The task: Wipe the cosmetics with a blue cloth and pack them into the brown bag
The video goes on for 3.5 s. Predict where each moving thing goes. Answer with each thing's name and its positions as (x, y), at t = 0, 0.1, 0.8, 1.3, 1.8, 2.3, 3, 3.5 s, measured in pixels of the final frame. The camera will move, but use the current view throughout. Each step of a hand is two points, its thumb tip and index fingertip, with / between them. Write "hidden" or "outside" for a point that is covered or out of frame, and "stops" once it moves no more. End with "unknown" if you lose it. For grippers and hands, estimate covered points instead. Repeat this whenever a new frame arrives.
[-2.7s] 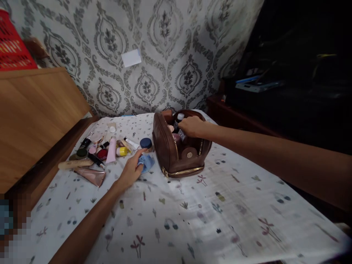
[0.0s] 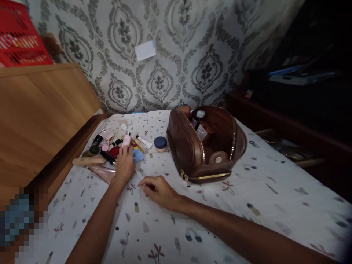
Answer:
blue cloth: (138, 155) (138, 156) (137, 159) (140, 164) (139, 171) (136, 174) (140, 173) (135, 174)
small bottle with yellow cap: (136, 149) (136, 148) (136, 153) (140, 159) (149, 169) (149, 168) (148, 171) (145, 177)
left hand: (128, 157)/(133, 147) (128, 157)/(133, 149) (133, 157)/(136, 153) (141, 167)/(143, 155) (145, 172)/(149, 162) (136, 176)/(142, 168) (143, 172)/(145, 165) (139, 169)/(139, 175)
right hand: (142, 187)/(137, 190) (142, 186)/(138, 189) (150, 173)/(146, 169) (151, 168)/(150, 162) (147, 173)/(146, 163) (149, 167)/(147, 167) (144, 176)/(142, 167) (142, 183)/(139, 173)

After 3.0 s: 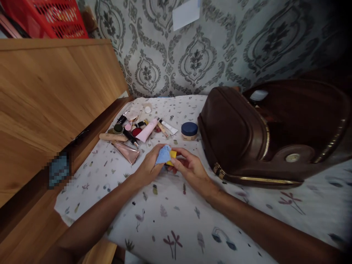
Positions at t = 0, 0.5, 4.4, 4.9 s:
blue cloth: (163, 155) (158, 156) hidden (206, 163)
small bottle with yellow cap: (172, 156) (166, 162) (169, 157) (165, 157)
left hand: (167, 155)/(170, 149) (162, 151)/(162, 158) unknown
right hand: (168, 159)/(166, 150) (165, 167)/(162, 156) (165, 161)/(170, 152) (172, 158)/(168, 152)

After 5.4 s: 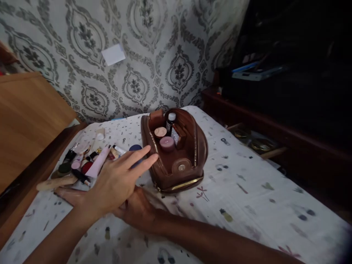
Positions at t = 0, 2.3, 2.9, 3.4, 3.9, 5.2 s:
blue cloth: hidden (139, 168) (139, 168) (139, 167) (131, 175) (103, 179)
light pink tube: (98, 163) (98, 163) (98, 163) (98, 163) (98, 163) (105, 160)
left hand: (130, 167)/(156, 156) (130, 166)/(153, 157) (131, 167)/(155, 157) (134, 166)/(154, 157) (125, 180)/(140, 165) (97, 177)/(102, 167)

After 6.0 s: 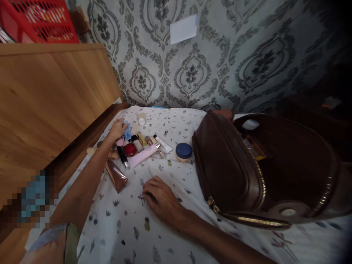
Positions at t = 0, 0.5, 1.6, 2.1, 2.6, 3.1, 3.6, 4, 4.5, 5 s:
blue cloth: (127, 132) (129, 132) (150, 181) (164, 171) (154, 166) (153, 169) (149, 168) (150, 165) (155, 173) (159, 174)
pink jar with rose-gold band: hidden hidden (157, 169) (167, 176) (158, 173) (168, 168) (157, 179) (156, 179) (166, 171) (167, 174)
left hand: (125, 124)/(125, 119) (132, 133)/(130, 123) (157, 189)/(157, 168) (162, 171)/(163, 161) (155, 165)/(158, 160) (154, 168)/(157, 156) (151, 165)/(155, 162) (149, 163)/(151, 156) (169, 195)/(159, 154) (172, 198)/(163, 159)
right hand: (145, 193)/(143, 199) (145, 193)/(143, 199) (163, 171)/(160, 162) (162, 184)/(164, 164) (155, 188)/(161, 163) (159, 180)/(169, 159) (150, 199)/(160, 160) (149, 201)/(159, 162) (162, 184)/(161, 165) (172, 176)/(165, 166)

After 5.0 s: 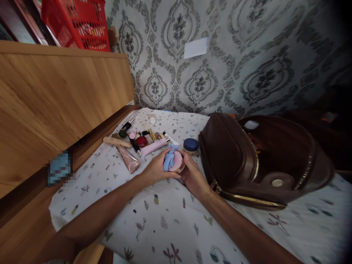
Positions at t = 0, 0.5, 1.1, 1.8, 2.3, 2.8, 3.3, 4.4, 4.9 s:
blue cloth: (170, 158) (168, 162) (175, 162) (170, 168) (165, 156) stops
left hand: (181, 178)/(174, 147) (177, 168)/(170, 159) (177, 171)/(180, 160) (177, 168)/(173, 167) (170, 157)/(172, 152) (178, 174)/(175, 150) (178, 173)/(175, 149) (177, 174)/(174, 150) (175, 173)/(173, 148)
right hand: (184, 154)/(176, 152) (182, 156)/(180, 149) (185, 153)/(177, 154) (187, 152)/(181, 152) (176, 160)/(172, 152) (171, 163)/(172, 152) (179, 158)/(174, 152) (178, 158)/(174, 161) (179, 157)/(176, 162)

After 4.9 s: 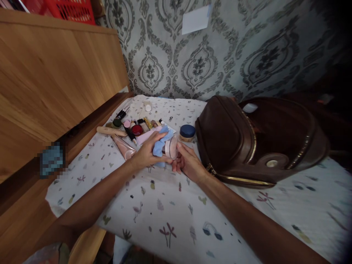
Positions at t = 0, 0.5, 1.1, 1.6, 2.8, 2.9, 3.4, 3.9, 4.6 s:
blue cloth: (161, 144) (159, 144) (164, 142) (168, 150) (162, 140) (164, 144) (160, 149) (157, 152) hidden
pink jar with rose-gold band: (171, 149) (168, 148) (170, 150) (180, 140) (176, 146) (177, 146) (172, 148) stops
left hand: (171, 158)/(169, 135) (170, 153)/(167, 136) (170, 151)/(174, 139) (168, 156)/(176, 154) (166, 150)/(172, 135) (172, 156)/(174, 134) (172, 158)/(170, 137) (170, 149)/(167, 142) unknown
right hand: (175, 143)/(172, 149) (173, 145)/(169, 140) (174, 145)/(170, 142) (185, 135)/(174, 138) (182, 138)/(173, 138) (181, 137)/(172, 138) (176, 143)/(169, 141) (170, 152)/(172, 136) (171, 148)/(170, 136)

